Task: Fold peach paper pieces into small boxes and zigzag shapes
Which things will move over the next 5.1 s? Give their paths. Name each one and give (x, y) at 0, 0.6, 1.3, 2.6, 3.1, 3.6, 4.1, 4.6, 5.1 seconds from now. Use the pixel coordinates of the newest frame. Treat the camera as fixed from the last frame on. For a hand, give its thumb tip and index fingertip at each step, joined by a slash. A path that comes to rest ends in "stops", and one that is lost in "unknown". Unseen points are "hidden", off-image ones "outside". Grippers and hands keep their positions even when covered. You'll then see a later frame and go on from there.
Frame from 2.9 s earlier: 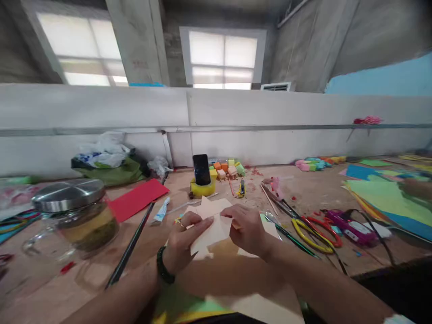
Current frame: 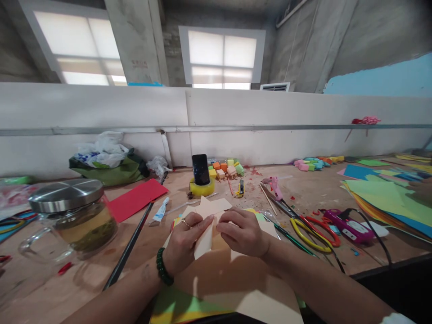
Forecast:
left hand: (207, 231)/(217, 214) (209, 234)/(218, 215) (208, 234)/(220, 217) (206, 229)/(220, 218) (211, 221)/(206, 241) (208, 224)/(212, 234) (210, 228)/(220, 216) (203, 228)/(212, 210) (203, 224)/(205, 202)
right hand: (223, 225)/(218, 232) (228, 220)/(221, 229) (227, 225)/(220, 229) (222, 223)/(222, 229) (219, 221)/(219, 227) (216, 221)/(221, 225) (221, 218)/(222, 229) (219, 221)/(219, 231) (220, 217)/(219, 223)

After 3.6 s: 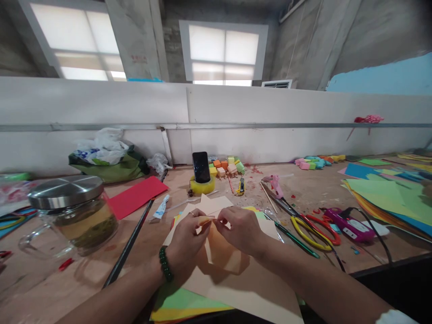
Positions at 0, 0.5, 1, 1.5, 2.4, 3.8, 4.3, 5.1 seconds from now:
left hand: (209, 222)/(212, 232) (211, 226)/(221, 214) (204, 225)/(213, 208) (203, 222)/(206, 199) (212, 231)/(209, 222) (213, 229)/(212, 229) (216, 233)/(213, 232) (214, 231)/(215, 234)
right hand: (217, 219)/(221, 223) (222, 216)/(222, 227) (220, 219)/(220, 229) (221, 215)/(220, 221) (219, 223)/(222, 228) (218, 229)/(216, 234) (215, 232)/(211, 237) (216, 229)/(212, 232)

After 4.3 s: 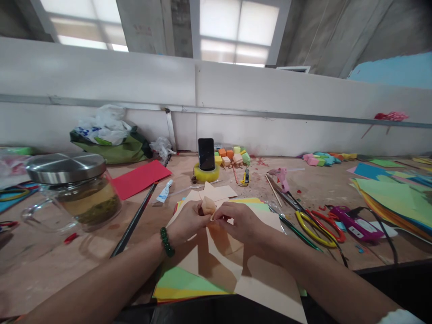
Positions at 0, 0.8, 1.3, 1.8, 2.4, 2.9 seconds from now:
left hand: (220, 221)/(217, 220) (218, 219)/(219, 221) (217, 221)/(221, 225) (214, 215)/(224, 210) (207, 209)/(209, 184) (212, 209)/(215, 190)
right hand: (219, 220)/(215, 224) (219, 217)/(216, 220) (221, 218)/(222, 220) (226, 211)/(226, 217) (224, 205)/(222, 205) (222, 208)/(221, 209)

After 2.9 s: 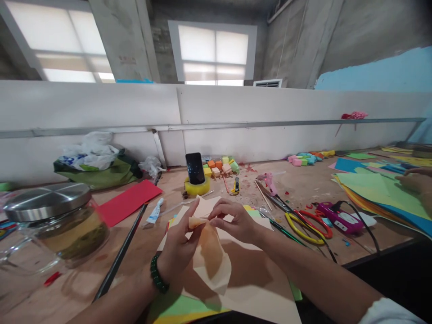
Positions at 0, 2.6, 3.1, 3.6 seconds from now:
folded peach paper piece: (207, 238) (202, 226) (206, 230) (204, 229)
left hand: (201, 224)/(203, 204) (191, 225)/(192, 232) (195, 226)/(200, 232) (194, 225)/(197, 234)
right hand: (209, 222)/(209, 223) (200, 220)/(201, 220) (197, 226)/(201, 223) (200, 224)/(202, 224)

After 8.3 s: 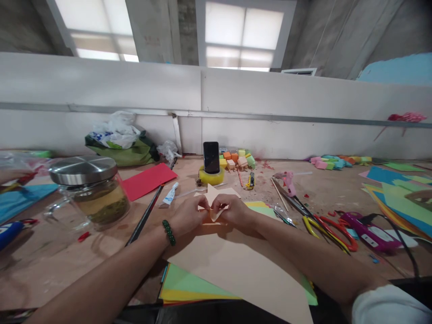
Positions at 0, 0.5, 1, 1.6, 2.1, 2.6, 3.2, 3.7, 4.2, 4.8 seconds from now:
folded peach paper piece: (213, 213) (213, 215) (212, 211) (211, 208) (211, 210) (211, 210) (211, 212) (210, 199) (214, 201) (212, 205)
left hand: (205, 211)/(207, 211) (206, 216)/(207, 214) (202, 212)/(206, 209) (204, 206)/(210, 191) (207, 211)/(218, 199) (207, 213)/(213, 207) (210, 217)/(215, 206) (212, 201)/(213, 206) (214, 203)/(210, 213) (214, 207)/(208, 215)
right hand: (217, 215)/(214, 217) (218, 215)/(220, 219) (218, 205)/(213, 200) (218, 200)/(219, 204) (216, 204)/(215, 208) (215, 212)/(213, 209) (218, 206)/(209, 201) (221, 190)/(223, 189) (215, 202)/(216, 197) (216, 202)/(219, 207)

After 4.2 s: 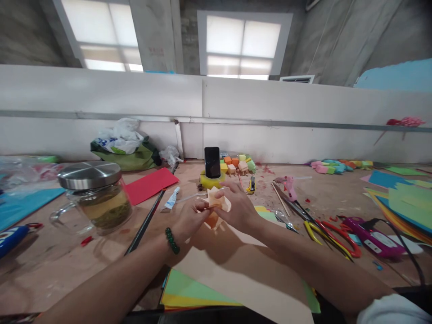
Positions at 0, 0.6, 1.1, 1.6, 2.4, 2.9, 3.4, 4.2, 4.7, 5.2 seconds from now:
left hand: (215, 207)/(211, 218) (215, 212)/(209, 220) (207, 204)/(209, 203) (213, 208)/(216, 210) (205, 202)/(205, 210) (207, 207)/(209, 209) (210, 214)/(213, 214) (209, 213)/(210, 213) (216, 216)/(212, 221) (211, 204)/(213, 203)
right hand: (216, 206)/(217, 202) (217, 207)/(220, 212) (211, 214)/(211, 209) (215, 206)/(213, 202) (219, 204)/(215, 204) (217, 210)/(215, 210) (219, 209)/(225, 211) (211, 209)/(217, 214) (211, 212)/(216, 213) (216, 202)/(213, 204)

